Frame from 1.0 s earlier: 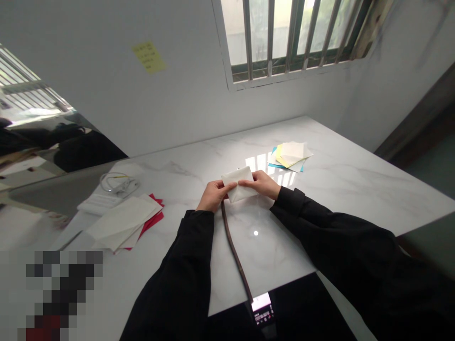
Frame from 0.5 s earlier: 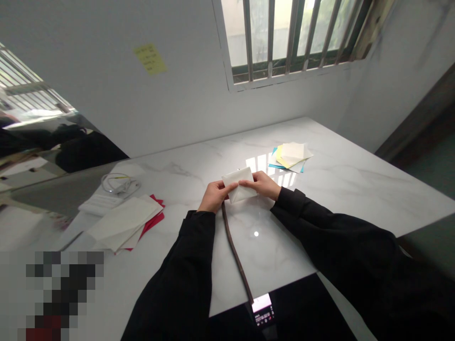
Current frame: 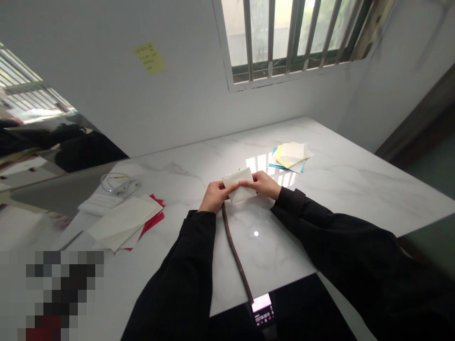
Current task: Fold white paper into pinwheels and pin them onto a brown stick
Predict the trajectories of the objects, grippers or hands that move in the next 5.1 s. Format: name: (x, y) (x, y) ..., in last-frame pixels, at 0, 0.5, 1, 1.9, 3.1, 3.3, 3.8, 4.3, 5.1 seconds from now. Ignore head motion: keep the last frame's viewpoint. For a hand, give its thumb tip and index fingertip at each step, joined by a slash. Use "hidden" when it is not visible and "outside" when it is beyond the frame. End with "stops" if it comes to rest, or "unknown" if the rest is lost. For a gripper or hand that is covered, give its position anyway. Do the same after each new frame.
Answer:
folded white paper: (240, 184) (236, 184) (237, 184) (237, 184) (237, 181) (237, 182) (237, 183) (222, 175) (213, 174)
left hand: (244, 186)/(238, 187) (238, 183)/(236, 183) (239, 183)/(237, 182) (240, 184)/(237, 184) (236, 181)/(235, 184) (237, 182)/(235, 184) (239, 184)/(236, 184) (221, 176)/(219, 177) (211, 175)/(211, 179)
right hand: (237, 183)/(246, 190) (238, 180)/(242, 186) (239, 182)/(240, 185) (239, 183)/(240, 184) (241, 181)/(242, 183) (240, 181)/(242, 184) (238, 184)/(241, 184) (254, 165)/(254, 168) (242, 175)/(241, 175)

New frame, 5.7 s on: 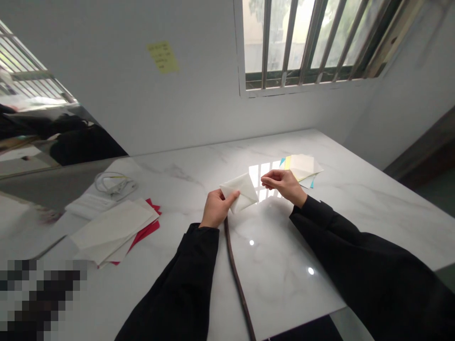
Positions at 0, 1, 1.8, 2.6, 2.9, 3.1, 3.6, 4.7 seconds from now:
small pin: (262, 183) (248, 194) (248, 195) hidden hidden hidden hidden hidden
left hand: (242, 191)/(238, 193) (250, 194)/(247, 194) (250, 193)/(246, 194) (251, 193)/(247, 193) (251, 193)/(247, 193) (251, 193)/(247, 193) (252, 195)/(247, 192) (250, 191)/(247, 189)
right hand: (261, 179)/(262, 181) (250, 195)/(249, 194) (250, 194)/(250, 194) (249, 194)/(249, 196) (249, 195)/(249, 196) (248, 195)/(249, 195) (249, 194)/(250, 195) (248, 191)/(248, 191)

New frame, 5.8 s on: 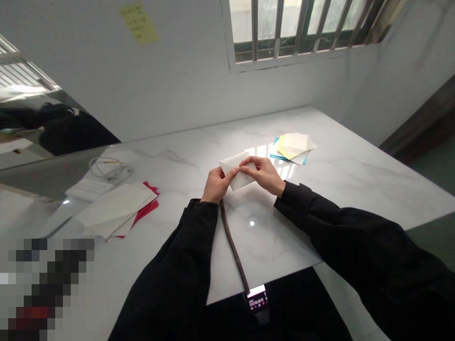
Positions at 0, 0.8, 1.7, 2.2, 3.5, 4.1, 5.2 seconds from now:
folded white paper: (238, 170) (239, 170) (239, 171) (240, 172) (238, 172) (249, 163) (246, 171)
left hand: (240, 168)/(239, 167) (241, 169)/(240, 169) (241, 170)/(238, 170) (242, 171)/(239, 170) (239, 169)/(238, 170) (212, 172)/(209, 169) (240, 175)/(239, 171)
right hand: (239, 168)/(240, 168) (238, 169)/(240, 163) (239, 170)/(239, 166) (239, 170)/(239, 167) (238, 171)/(237, 168) (248, 163)/(248, 162) (246, 171)/(242, 169)

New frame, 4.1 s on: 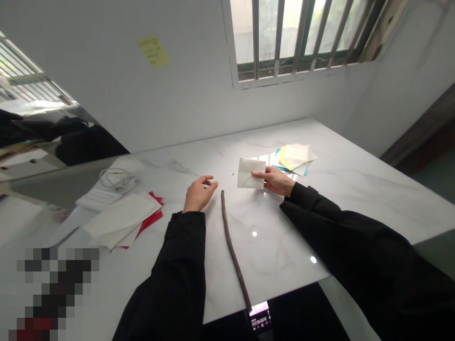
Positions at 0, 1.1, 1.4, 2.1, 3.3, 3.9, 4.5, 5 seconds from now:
folded white paper: (252, 173) (248, 182) stops
brown stick: (232, 251) (234, 253) (234, 252) (234, 253) (237, 254) (237, 255) stops
left hand: (215, 182)/(213, 178) (243, 186)/(242, 181) (242, 184)/(241, 180) (243, 184)/(242, 181) stops
right hand: (251, 173)/(250, 172) (248, 181)/(245, 180) stops

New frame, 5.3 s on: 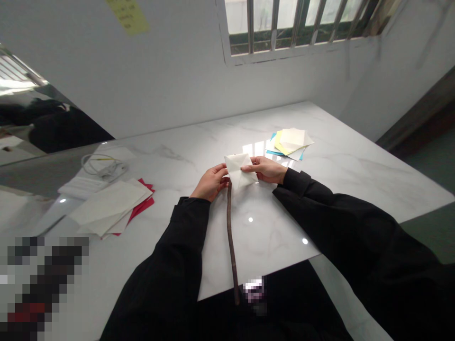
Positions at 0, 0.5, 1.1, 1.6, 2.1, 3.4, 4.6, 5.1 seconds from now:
brown stick: (231, 242) (231, 242) (230, 242) (229, 242) (229, 242) (229, 241) (234, 230) (230, 237)

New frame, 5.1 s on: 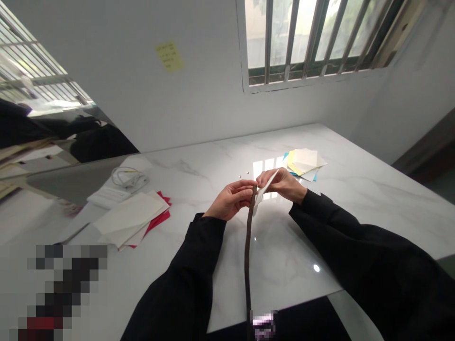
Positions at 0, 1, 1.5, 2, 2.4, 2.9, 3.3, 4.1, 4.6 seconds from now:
brown stick: (247, 258) (250, 261) (263, 263) (264, 259) (264, 259) (259, 262) stops
right hand: (261, 191)/(262, 188) (259, 192)/(255, 186) (258, 192)/(251, 186) (257, 188)/(251, 184) (258, 189)/(253, 185) (265, 193)/(263, 190) (262, 194)/(261, 191) (260, 196)/(257, 190) (259, 194)/(255, 189)

